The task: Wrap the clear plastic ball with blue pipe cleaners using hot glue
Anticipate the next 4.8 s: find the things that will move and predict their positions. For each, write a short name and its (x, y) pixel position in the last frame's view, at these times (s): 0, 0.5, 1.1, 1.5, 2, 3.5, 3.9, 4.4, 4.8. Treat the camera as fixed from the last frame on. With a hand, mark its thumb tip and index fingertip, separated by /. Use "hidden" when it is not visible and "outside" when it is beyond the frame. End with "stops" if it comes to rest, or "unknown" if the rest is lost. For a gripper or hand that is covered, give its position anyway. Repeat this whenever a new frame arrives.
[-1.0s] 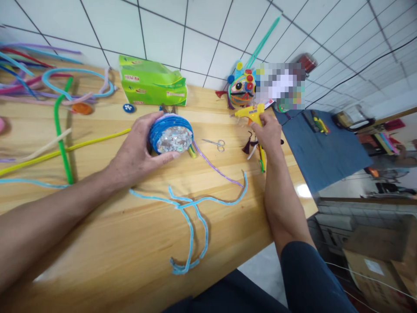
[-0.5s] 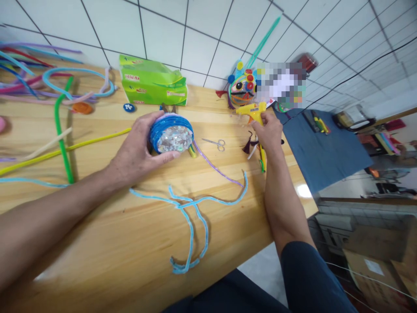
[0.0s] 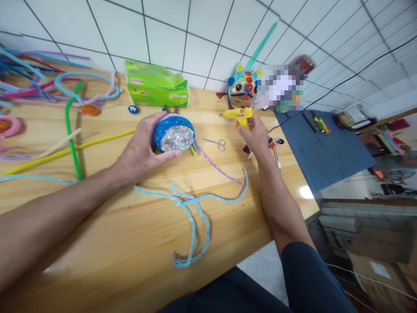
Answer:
yellow hot glue gun: (240, 115) (238, 123) (238, 123) (238, 123) (238, 123) (254, 96) (217, 144) (213, 147) (215, 154)
right hand: (239, 126)/(243, 122) (249, 133)/(254, 128) (225, 142)/(224, 148) (223, 159)/(222, 162) (218, 166)/(219, 168) (246, 112)/(248, 107) (214, 152)/(212, 142) (213, 151)/(210, 138) (217, 156)/(211, 142)

